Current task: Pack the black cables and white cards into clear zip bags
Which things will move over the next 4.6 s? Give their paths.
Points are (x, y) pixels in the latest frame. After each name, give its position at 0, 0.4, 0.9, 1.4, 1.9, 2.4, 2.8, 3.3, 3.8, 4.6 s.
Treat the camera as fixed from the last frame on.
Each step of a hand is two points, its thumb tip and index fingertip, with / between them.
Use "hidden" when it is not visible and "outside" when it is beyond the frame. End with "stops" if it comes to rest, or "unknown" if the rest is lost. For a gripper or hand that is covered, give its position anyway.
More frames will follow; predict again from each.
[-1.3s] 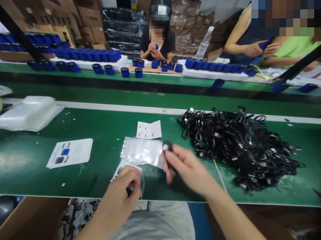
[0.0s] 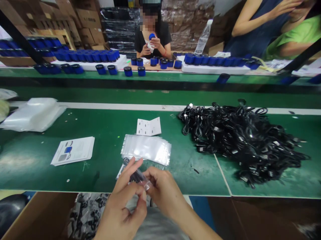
clear zip bag: (134, 175) (136, 195) (140, 192) (144, 192) (146, 193) (146, 198) (100, 218) hidden hidden hidden
folded white instruction card: (124, 170) (132, 208) (143, 198) (148, 198) (151, 197) (150, 203) (102, 221) hidden hidden hidden
coiled black cable: (137, 177) (131, 186) (134, 193) (140, 193) (141, 194) (141, 200) hidden hidden hidden hidden
clear zip bag: hidden hidden hidden hidden hidden hidden (146, 147) (145, 147) (136, 175) (131, 172)
left hand: (141, 194)/(145, 203) (142, 185)/(143, 183) (137, 171)/(141, 176) (136, 174)/(138, 181) (134, 177)/(134, 186) (140, 181)/(143, 189) (101, 204)/(98, 218) (91, 209)/(99, 201) (133, 171)/(136, 171) (135, 184)/(139, 184)
right hand: (146, 183)/(140, 185) (147, 179)/(147, 183) (151, 175)/(152, 188) (152, 176)/(152, 186) (154, 178)/(153, 186) (148, 181)/(146, 190) (148, 165)/(148, 154) (156, 156)/(151, 155) (154, 172)/(152, 161) (133, 185)/(137, 192)

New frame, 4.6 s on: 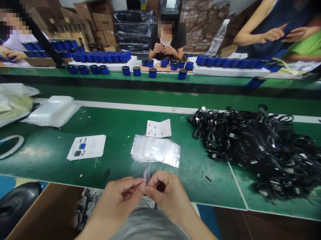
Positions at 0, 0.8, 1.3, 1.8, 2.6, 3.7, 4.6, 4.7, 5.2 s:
clear zip bag: (141, 173) (140, 170) (138, 172) (141, 175) (138, 171) (142, 168) stops
folded white instruction card: hidden hidden (158, 128) (159, 129) (165, 146) (144, 170) (141, 163) stops
coiled black cable: hidden hidden hidden hidden hidden hidden (200, 118) (198, 118) (159, 179)
left hand: (146, 186)/(149, 186) (144, 185)/(145, 193) (144, 183)/(139, 197) (140, 182)/(138, 195) (139, 172)/(140, 184) (143, 182)/(142, 199) (152, 176)/(148, 189) (152, 175)/(150, 187) (151, 175)/(151, 186)
right hand: (143, 186)/(147, 194) (151, 184)/(147, 180) (159, 175)/(155, 186) (147, 118)/(155, 127) (163, 142)/(168, 151) (158, 187)/(151, 192) (203, 128)/(197, 132) (201, 124)/(197, 129) (165, 182)/(161, 193)

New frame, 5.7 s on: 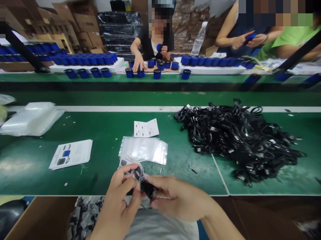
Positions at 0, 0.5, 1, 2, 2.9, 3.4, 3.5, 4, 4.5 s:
clear zip bag: (131, 170) (134, 177) (137, 195) (143, 192) hidden hidden hidden hidden hidden
folded white instruction card: (126, 164) (129, 170) (133, 205) (143, 196) hidden hidden hidden hidden hidden
coiled black cable: (146, 186) (138, 180) (136, 196) (142, 196) hidden hidden hidden hidden hidden
clear zip bag: hidden hidden hidden hidden (141, 149) (139, 149) (135, 157) (127, 173) (112, 155)
clear zip bag: hidden hidden hidden hidden hidden hidden (140, 155) (136, 174) (145, 152)
left hand: (136, 186)/(139, 197) (140, 194)/(145, 204) (142, 182)/(140, 187) (137, 178)/(138, 188) unknown
right hand: (151, 201)/(142, 199) (149, 177)/(152, 174) (148, 184)/(147, 179) (153, 177)/(154, 186) (148, 164)/(145, 154) (145, 162)/(140, 165) (139, 169)/(134, 173) (144, 169)/(145, 172) (158, 149)/(161, 154)

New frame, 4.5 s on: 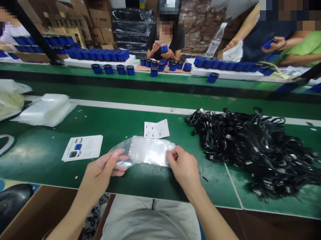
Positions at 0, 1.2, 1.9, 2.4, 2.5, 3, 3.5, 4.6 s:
clear zip bag: (123, 153) (139, 174) (141, 174) (141, 172) (139, 170) (143, 173) (142, 175) (125, 147)
folded white instruction card: hidden hidden hidden hidden (156, 130) (156, 130) (156, 130) (140, 187)
left hand: (120, 153)/(124, 152) (145, 185)/(148, 191) (148, 187)/(149, 191) (145, 186)/(149, 188) (147, 184)/(147, 194) (140, 188)/(136, 196) (137, 185)/(136, 193) (123, 159)/(125, 168)
right hand: (169, 152)/(172, 158) (142, 190)/(147, 195) (144, 190)/(149, 195) (152, 186)/(145, 189) (153, 185)/(147, 193) (157, 172)/(153, 178) (144, 120)/(155, 125) (135, 194)/(136, 193)

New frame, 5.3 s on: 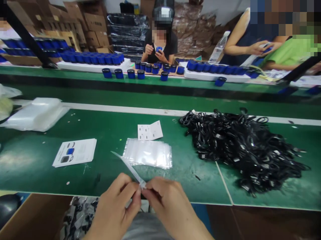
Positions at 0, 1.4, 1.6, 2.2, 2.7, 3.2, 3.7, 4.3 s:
clear zip bag: (130, 169) (133, 172) (133, 172) (128, 172) (131, 174) (140, 180) (138, 187) (144, 194)
folded white instruction card: (134, 173) (129, 169) (129, 168) (123, 168) (127, 168) (134, 172) (134, 188) (143, 198)
coiled black cable: hidden (179, 135) (180, 137) (147, 183) (146, 189) (142, 183) (137, 189) (141, 197)
left hand: (136, 189)/(139, 195) (138, 188)/(137, 198) (138, 186)/(137, 196) (136, 183)/(139, 192) (135, 188)/(138, 197) (140, 202)/(146, 211) (143, 187)/(142, 189) (135, 178)/(137, 184)
right hand: (145, 188)/(144, 194) (179, 136)/(177, 131) (180, 135)/(177, 134) (153, 185)/(147, 182) (147, 192)/(147, 188) (147, 189)/(144, 188) (152, 189)/(150, 184) (160, 180)/(158, 189)

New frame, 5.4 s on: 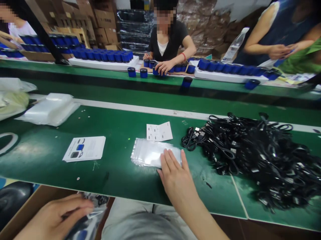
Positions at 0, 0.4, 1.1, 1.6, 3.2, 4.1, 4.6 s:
clear zip bag: (155, 154) (155, 155) (138, 182) (140, 175) (137, 181) (129, 170) (134, 158)
folded white instruction card: hidden hidden (160, 132) (160, 132) hidden (149, 188) (154, 195)
left hand: (101, 202)/(102, 209) (86, 203)/(91, 204) (130, 177)/(129, 166) (146, 191)/(150, 189) (138, 191)/(138, 200) (139, 175)/(139, 186) (133, 170)/(134, 180)
right hand: (160, 169)/(157, 158) (158, 169)/(152, 168) (158, 184)/(157, 193) (147, 191)/(153, 200) unknown

